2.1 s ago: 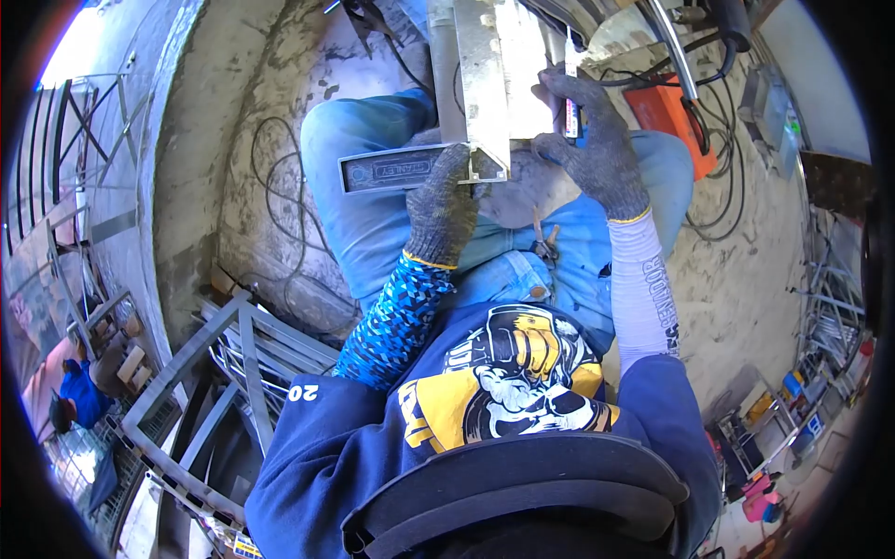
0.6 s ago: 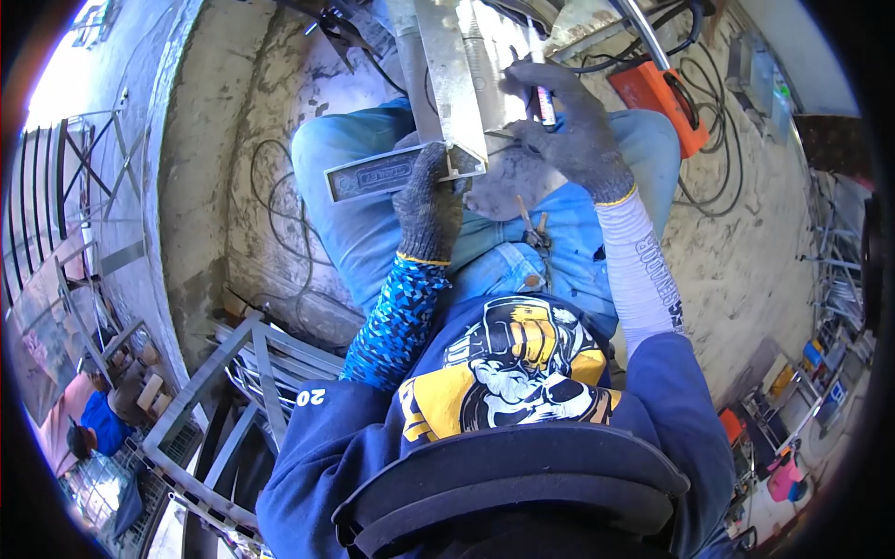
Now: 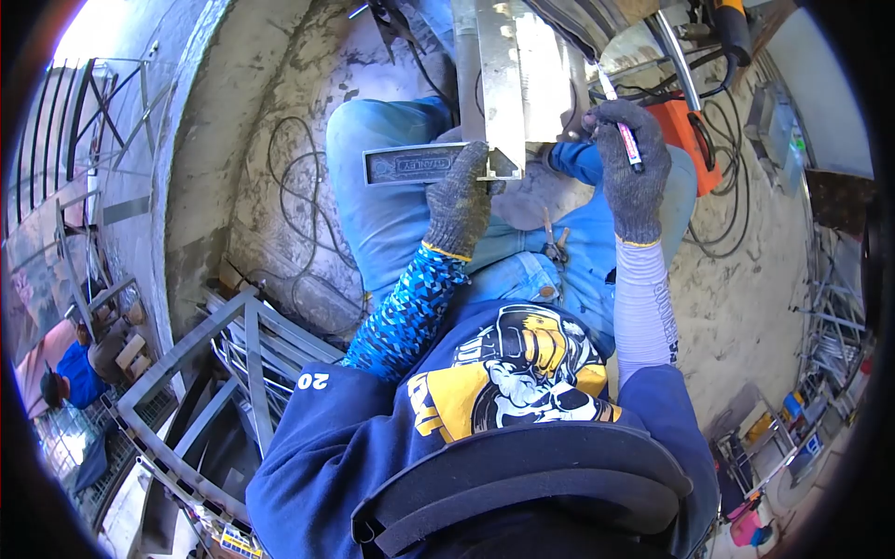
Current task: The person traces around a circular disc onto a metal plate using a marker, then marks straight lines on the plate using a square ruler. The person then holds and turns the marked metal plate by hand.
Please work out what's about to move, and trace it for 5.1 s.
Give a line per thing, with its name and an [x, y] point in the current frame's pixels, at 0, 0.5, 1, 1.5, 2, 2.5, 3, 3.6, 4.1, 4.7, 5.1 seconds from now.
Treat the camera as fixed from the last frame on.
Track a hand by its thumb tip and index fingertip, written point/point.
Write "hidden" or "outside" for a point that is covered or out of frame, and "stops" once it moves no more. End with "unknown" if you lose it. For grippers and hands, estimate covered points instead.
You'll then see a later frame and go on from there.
white and pink marker pen: [622, 129] [586, 125] [574, 129] [574, 128] [607, 129] [611, 157] [574, 143] [569, 139] [577, 143] [576, 132] [573, 169]
left hand: [493, 175]/[479, 144] [486, 172]/[483, 153] [498, 182]/[479, 146] [496, 181]/[480, 145] [482, 152]/[475, 141] [485, 169]/[483, 154] [500, 183]/[484, 149] [491, 170]/[479, 144] [481, 159]/[479, 148] [489, 176]/[484, 149] [474, 159]/[478, 146]
right hand: [602, 125]/[604, 110] [556, 141]/[567, 102] [546, 142]/[557, 104] [543, 144]/[555, 104] [574, 136]/[588, 110] [579, 150]/[595, 137] [554, 134]/[563, 119] [548, 131]/[558, 116] [553, 136]/[560, 123] [554, 126]/[560, 115] [559, 161]/[564, 153]

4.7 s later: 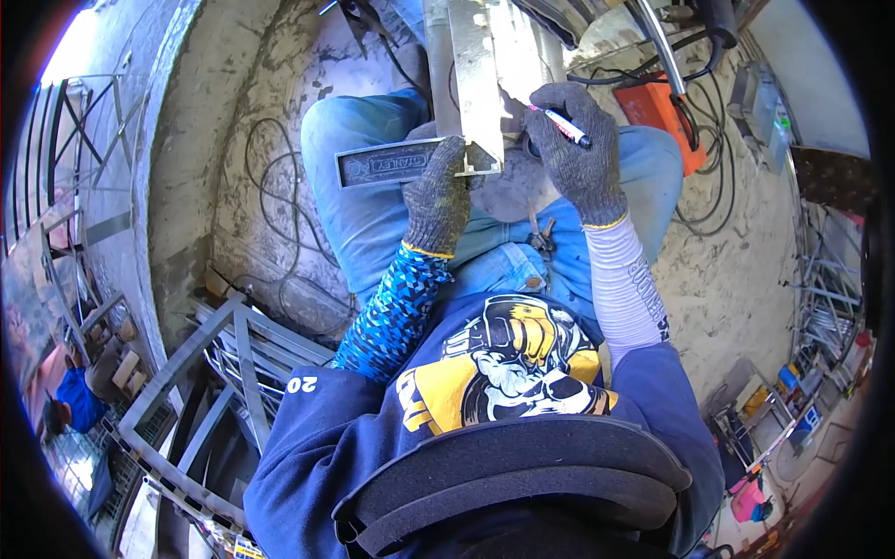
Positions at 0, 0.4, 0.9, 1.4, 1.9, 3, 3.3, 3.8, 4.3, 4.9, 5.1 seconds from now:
white and pink marker pen: [555, 120] [554, 159] [563, 166] [559, 128] [555, 122] [563, 165] [565, 147] [555, 129] stops
left hand: [468, 168]/[461, 141] [451, 152]/[455, 139] [460, 167]/[457, 144] [463, 171]/[459, 141] [459, 166]/[457, 142] [474, 173]/[460, 141] [470, 168]/[461, 141] [460, 161]/[451, 142] [473, 171]/[454, 143] stops
right hand: [532, 116]/[538, 103] [539, 151]/[544, 143] [548, 160]/[552, 151] [536, 119]/[544, 107] [531, 115]/[538, 106] [542, 165]/[549, 155] [543, 137]/[554, 125] [525, 120]/[538, 107] stops

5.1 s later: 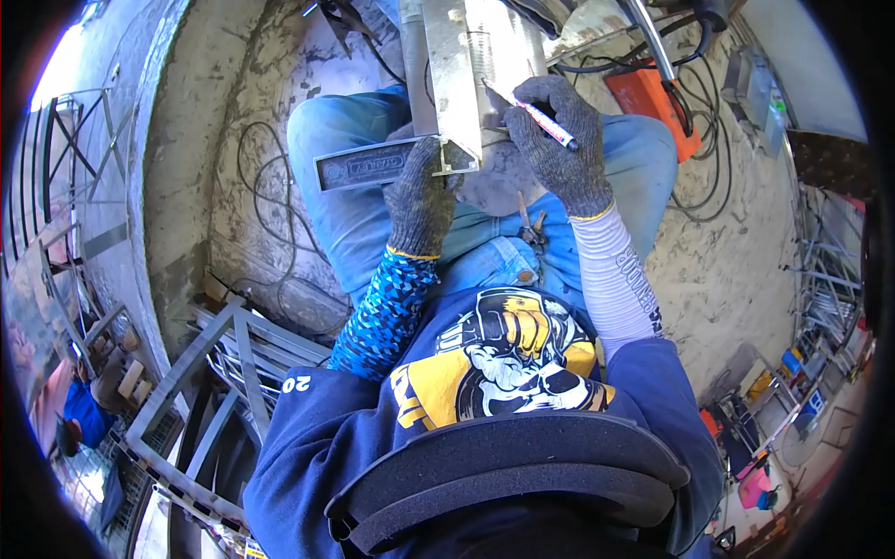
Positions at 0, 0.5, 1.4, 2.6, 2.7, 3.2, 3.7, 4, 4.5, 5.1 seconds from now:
steel try square: [457, 109] [458, 107] [482, 119] [522, 140] [510, 136] [506, 108] [512, 91] [513, 86] [499, 94] [495, 93]
white and pink marker pen: [540, 119] [540, 119] [563, 196] [644, 150] [628, 134] [605, 110] [599, 100] [597, 100] [646, 130] [588, 120]
metal plate with traced circle: [478, 52] [478, 52] [478, 52] [440, 74] [431, 75] [425, 54] [438, 48] [439, 57] stops
left hand: [458, 169]/[437, 139] [458, 171]/[437, 139] [484, 187]/[476, 163] [413, 121]/[424, 123] [405, 125]/[417, 124] [412, 118]/[422, 115] [431, 125]/[431, 112] [538, 165]/[530, 149] [521, 128]/[531, 125] [532, 136]/[544, 133]
right hand: [511, 111]/[522, 95] [511, 114]/[524, 97] [520, 227]/[543, 174] [649, 197]/[654, 150] [639, 178]/[640, 133] [619, 143]/[617, 109] [613, 127]/[609, 102] [611, 128]/[607, 105] [604, 144]/[624, 112] [585, 149]/[575, 124]

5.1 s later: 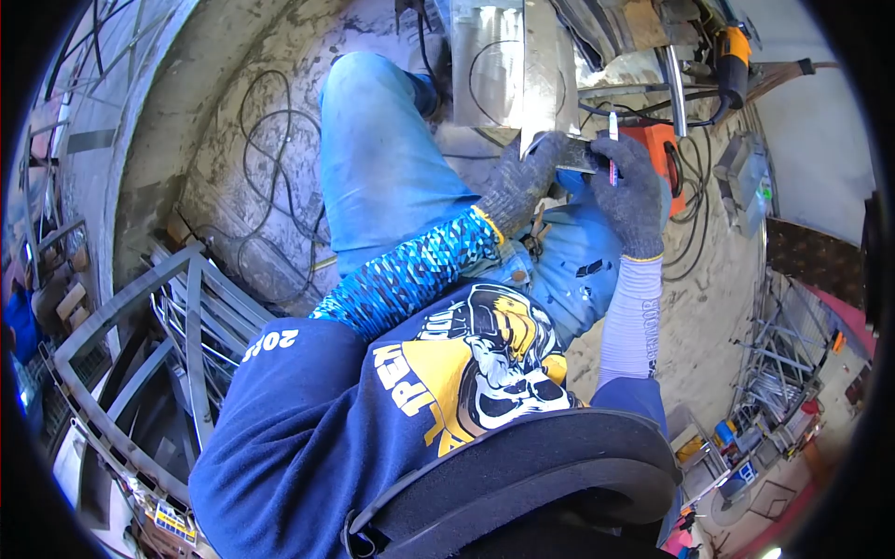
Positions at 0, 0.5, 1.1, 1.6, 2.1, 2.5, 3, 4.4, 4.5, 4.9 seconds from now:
steel try square: [540, 101] [542, 102] [511, 97] [502, 90] [473, 120] [481, 146] [489, 119] [475, 88] [475, 88] [485, 90]
white and pink marker pen: [613, 147] [622, 133] [564, 128] [552, 124] [576, 126] [564, 89] [562, 51] [574, 38] [576, 39] [588, 35]
metal plate with traced circle: [510, 53] [510, 53] [483, 48] [469, 41] [453, 56] [480, 83] [492, 65] [482, 45] [481, 46] [489, 49]
left hand: [563, 145]/[570, 148] [556, 133]/[567, 139] [522, 125]/[530, 120] [506, 118]/[513, 112] [465, 152]/[471, 140] [481, 172]/[487, 165] [489, 136]/[492, 129] [454, 96]/[460, 93] [458, 95]/[464, 93] [467, 99]/[475, 95]
right hand: [602, 170]/[602, 146] [597, 162]/[609, 125] [536, 176]/[550, 121] [530, 160]/[537, 118] [543, 164]/[559, 123] [538, 129]/[550, 84] [536, 85]/[549, 43] [531, 74]/[553, 34] [531, 74]/[556, 37] [544, 66]/[569, 27]

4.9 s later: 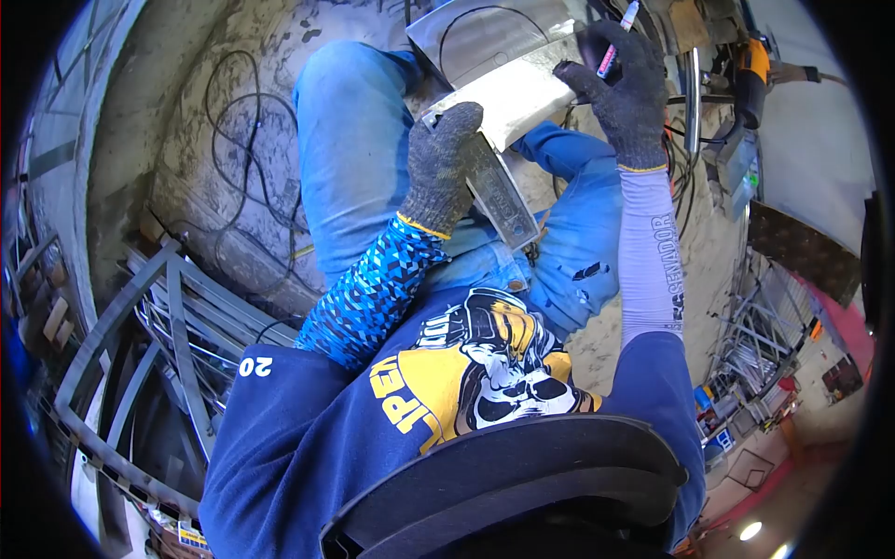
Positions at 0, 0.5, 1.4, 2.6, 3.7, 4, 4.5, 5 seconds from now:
steel try square: [492, 95] [500, 103] [497, 121] [496, 112] stops
white and pink marker pen: [617, 42] [628, 39] [618, 64] [615, 65] [618, 66] [617, 66] [614, 63] [607, 60]
metal plate with traced circle: [505, 53] [513, 56] [510, 75] [512, 69] stops
left hand: [473, 108]/[480, 100] [498, 132]/[501, 122] [482, 146]/[487, 134] [490, 136]/[497, 130] [485, 133]/[484, 130] [486, 140]/[490, 135] [485, 146]/[493, 142] [490, 141]/[496, 134]
right hand: [562, 71]/[595, 29] [578, 63]/[611, 22] [579, 91]/[600, 54] [587, 87]/[597, 54] [591, 88]/[603, 53] [589, 90]/[601, 54] [587, 90]/[593, 54] [587, 87]/[585, 48]

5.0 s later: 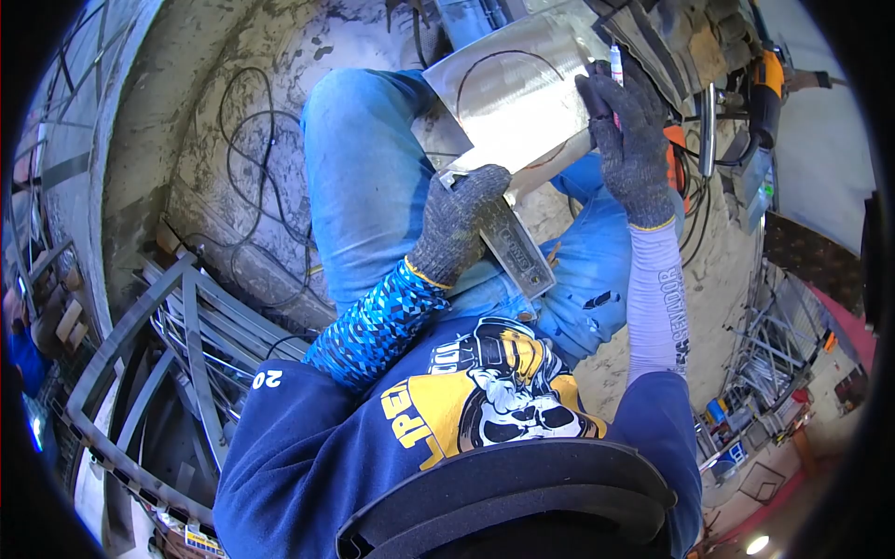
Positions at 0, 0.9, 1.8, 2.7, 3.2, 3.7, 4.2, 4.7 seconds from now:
steel try square: [508, 141] [505, 141] [504, 142] [504, 142] [492, 150] [488, 153] [497, 147] [500, 147]
white and pink marker pen: [618, 87] [619, 88] [619, 89] [684, 141] [521, 75] [509, 83] [545, 68] [530, 72]
right hand: [598, 116]/[596, 75] [602, 116]/[600, 79] [600, 118]/[600, 80] [674, 149]/[665, 107] [490, 87]/[493, 82] [487, 90]/[483, 92] [520, 66]/[523, 73] [503, 79]/[509, 80]

